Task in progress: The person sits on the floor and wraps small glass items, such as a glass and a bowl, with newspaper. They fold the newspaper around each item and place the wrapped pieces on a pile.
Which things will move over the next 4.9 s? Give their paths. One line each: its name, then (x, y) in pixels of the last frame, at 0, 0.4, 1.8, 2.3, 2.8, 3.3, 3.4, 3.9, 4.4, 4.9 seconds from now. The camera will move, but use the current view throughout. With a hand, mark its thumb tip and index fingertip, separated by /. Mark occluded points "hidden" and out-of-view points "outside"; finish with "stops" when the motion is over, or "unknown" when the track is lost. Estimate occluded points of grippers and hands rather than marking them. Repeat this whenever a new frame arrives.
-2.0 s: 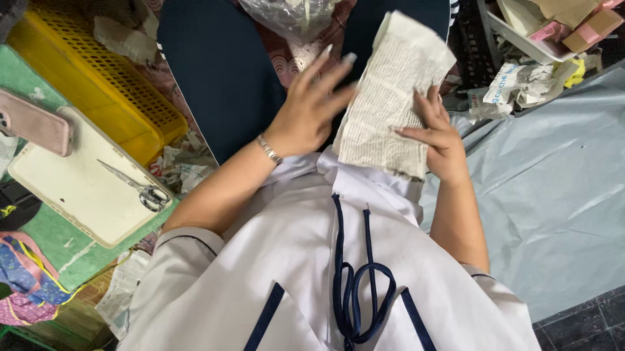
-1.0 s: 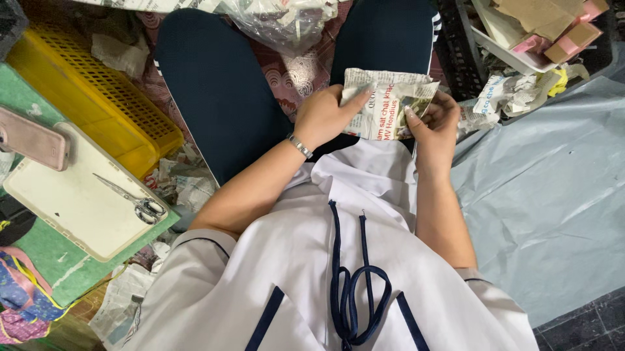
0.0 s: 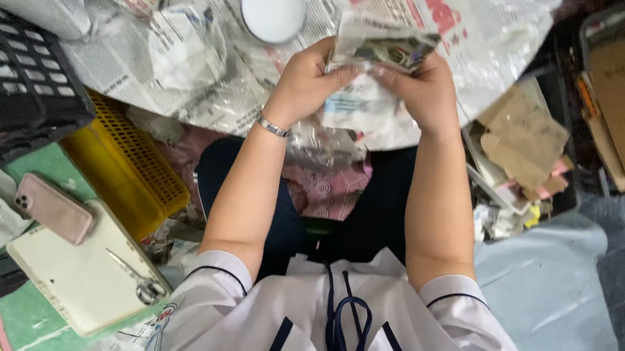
newspaper piece with red headline: (383, 47) (364, 57) outside outside outside outside stops
left hand: (359, 69)/(355, 45) (328, 21)/(342, 15) outside outside outside (305, 33)/(311, 27) (312, 34)/(316, 28) (285, 8)/outside outside outside
right hand: (381, 77)/(383, 51) (383, 54)/(374, 43) outside outside outside outside outside outside outside outside

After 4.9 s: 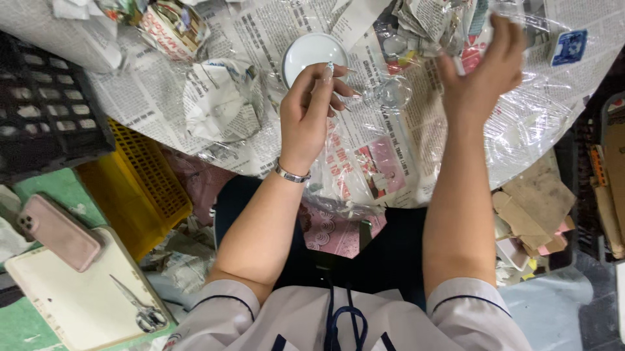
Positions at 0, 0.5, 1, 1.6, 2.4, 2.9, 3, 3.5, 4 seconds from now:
newspaper piece with blue lettering: hidden hidden hidden (411, 121) (388, 121) (345, 127) (326, 121) (336, 119) (304, 115)
left hand: (326, 77)/(341, 75) (306, 68)/(323, 59) (292, 58)/(291, 32) (379, 133)/(384, 89) (359, 128)/(371, 95) (315, 102)/(356, 81) (302, 91)/(350, 73) (290, 99)/(328, 57) (270, 87)/(317, 57)

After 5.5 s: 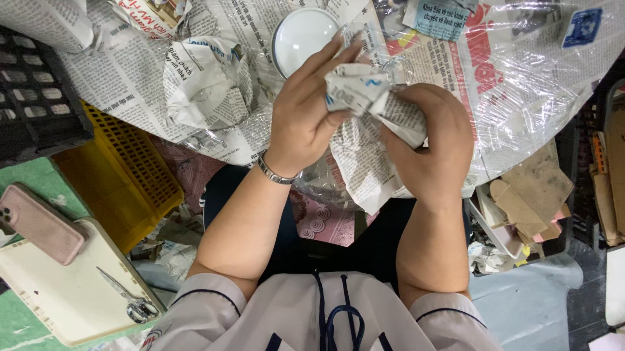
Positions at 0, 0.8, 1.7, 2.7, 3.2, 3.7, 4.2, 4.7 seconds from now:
newspaper piece with blue lettering: (371, 127) (377, 120) (341, 114) (546, 84) (534, 89) (472, 59) (510, 178) (407, 275)
small clear stemmed glass: hidden (355, 65) (334, 114) (296, 70) (418, 127) (411, 138) hidden hidden
left hand: (357, 114)/(362, 81) (334, 79)/(328, 84) (374, 160)/(347, 118) (268, 63)/(314, 71) (389, 134)/(397, 117) (396, 139)/(398, 124) outside (398, 312)/(435, 290)
right hand: (384, 129)/(406, 97) (407, 106)/(427, 87) (425, 129)/(425, 130) (562, 120)/(574, 76) (523, 131)/(560, 100) (484, 95)/(498, 71) (520, 241)/(526, 221) (441, 310)/(448, 300)

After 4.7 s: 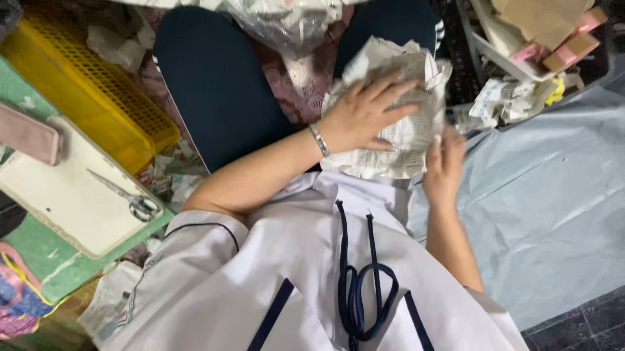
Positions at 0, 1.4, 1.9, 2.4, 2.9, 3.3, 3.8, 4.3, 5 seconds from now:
newspaper piece with blue lettering: (389, 109) (379, 109) (387, 98) (384, 86) (386, 77) (389, 81) (402, 83) (410, 96) (397, 104)
left hand: (386, 153)/(417, 103) (350, 105)/(347, 104) (342, 88)/(340, 90) (342, 75)/(336, 52) (343, 70)/(325, 40) (413, 131)/(425, 90) (413, 130)/(433, 73) (397, 116)/(420, 59) (368, 136)/(398, 134)
right hand: (439, 145)/(446, 132) (428, 131)/(423, 128) (429, 95)/(425, 89) (434, 86)/(442, 74) (427, 98)/(449, 81) (430, 104)/(446, 84) (431, 118)/(426, 117) (413, 158)/(407, 170) (404, 182)/(402, 165)

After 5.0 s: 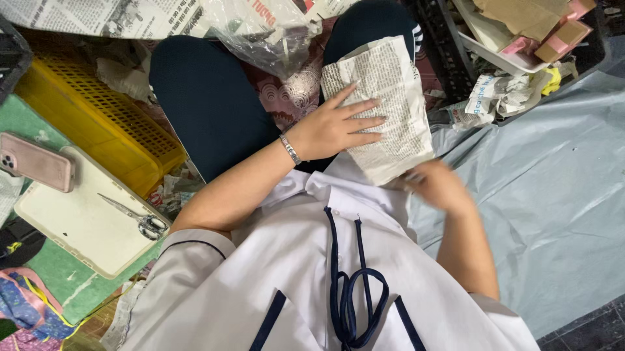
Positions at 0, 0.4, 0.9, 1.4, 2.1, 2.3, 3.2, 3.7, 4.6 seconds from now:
newspaper piece with blue lettering: (381, 109) (376, 123) (372, 105) (379, 105) (382, 104) (371, 97) (381, 107) (364, 108) outside
left hand: (356, 142)/(385, 139) (346, 148)/(372, 145) (350, 106)/(352, 104) (360, 119)/(372, 88) (349, 137)/(371, 101) (326, 107)/(362, 103) (359, 126)/(352, 125) (349, 120)/(338, 88) outside
right hand: (398, 186)/(396, 169) (406, 144)/(391, 136) (402, 108)/(403, 106) (399, 101)/(422, 92) (393, 148)/(375, 133) (396, 141)/(377, 131) (402, 121)/(408, 116) (388, 113)/(398, 105) outside

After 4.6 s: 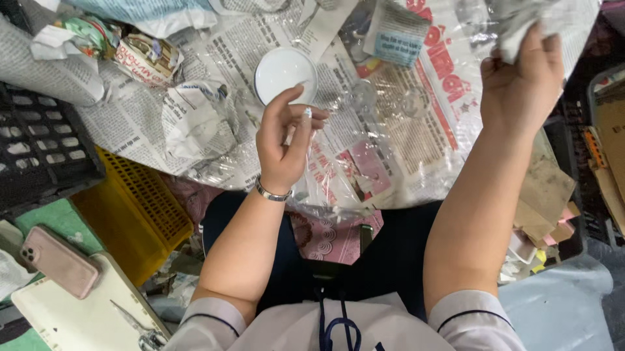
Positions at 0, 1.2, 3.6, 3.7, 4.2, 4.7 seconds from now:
small clear stemmed glass: (362, 97) (394, 52) (356, 56) stops
large newspaper sheet with color photos: (156, 14) hidden outside outside (301, 0) (435, 164)
left hand: (308, 119)/(297, 90) (392, 65)/(392, 23) (173, 87)/(169, 66) (175, 86)/(171, 65) (198, 97)/(180, 75) (383, 195)/(381, 135)
right hand: (533, 34)/(534, 19) (405, 65)/(410, 48) outside outside (338, 14)/outside (433, 168)/(456, 121)

